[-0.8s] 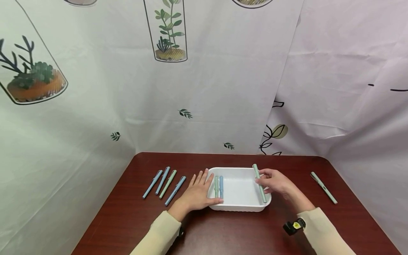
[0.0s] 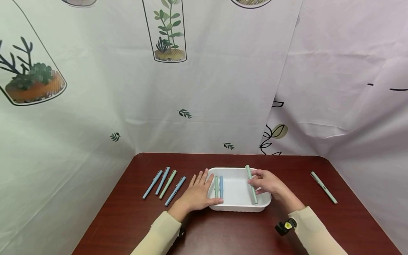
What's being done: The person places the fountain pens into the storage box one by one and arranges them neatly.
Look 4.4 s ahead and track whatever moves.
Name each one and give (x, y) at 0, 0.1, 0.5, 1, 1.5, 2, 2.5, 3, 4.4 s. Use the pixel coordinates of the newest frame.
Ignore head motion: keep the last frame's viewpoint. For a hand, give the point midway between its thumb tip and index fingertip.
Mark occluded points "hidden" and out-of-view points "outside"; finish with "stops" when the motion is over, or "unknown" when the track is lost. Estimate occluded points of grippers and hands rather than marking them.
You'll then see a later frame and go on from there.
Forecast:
light green fountain pen: (252, 184) (250, 185) (246, 185) (242, 186) (239, 186) (235, 187) (232, 188) (230, 188) (227, 190)
right hand: (248, 182) (246, 182) (242, 184) (238, 184) (234, 185) (231, 186) (228, 187) (227, 190) (224, 190)

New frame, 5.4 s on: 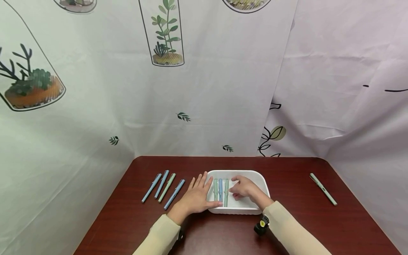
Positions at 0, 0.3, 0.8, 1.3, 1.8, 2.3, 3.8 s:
right hand: (229, 188) (234, 184) (245, 177) (254, 174) (266, 173) (282, 174) (313, 179)

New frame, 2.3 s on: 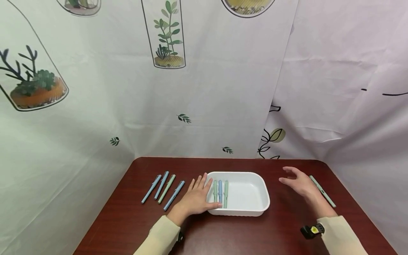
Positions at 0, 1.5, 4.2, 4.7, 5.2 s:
light green fountain pen: (323, 191) (323, 191) hidden (318, 191) (309, 190)
right hand: (281, 175) (312, 181) unknown

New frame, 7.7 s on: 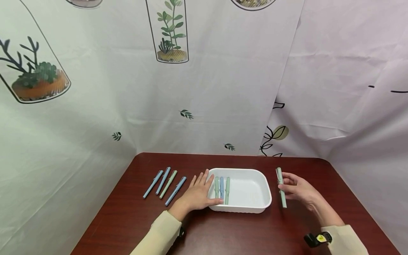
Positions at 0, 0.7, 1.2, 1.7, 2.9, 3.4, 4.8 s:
light green fountain pen: (281, 188) (277, 187) (271, 187) (266, 187) (254, 186) (251, 186) (241, 187)
right hand: (278, 182) (273, 183) (268, 182) (262, 182) (251, 181) (248, 181) (238, 183)

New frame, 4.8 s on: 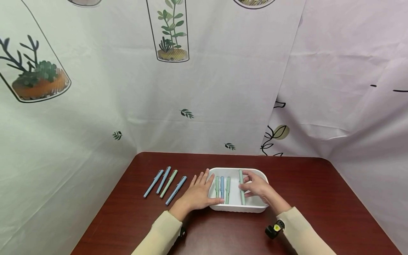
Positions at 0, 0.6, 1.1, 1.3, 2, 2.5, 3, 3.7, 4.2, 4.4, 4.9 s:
light green fountain pen: (242, 187) (239, 188) (238, 188) (237, 189) (235, 189) stops
right hand: (238, 182) (236, 184) (235, 185) (234, 185) (232, 187) (231, 189) (232, 191) (233, 191) (234, 188) (236, 184) (242, 181)

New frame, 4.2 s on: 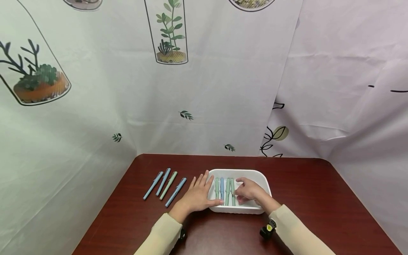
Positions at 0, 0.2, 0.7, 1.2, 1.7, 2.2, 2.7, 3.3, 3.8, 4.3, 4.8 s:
right hand: (234, 189) (235, 185) (241, 182) (248, 179) (253, 181) (256, 187) (258, 190) (257, 192) (256, 193) stops

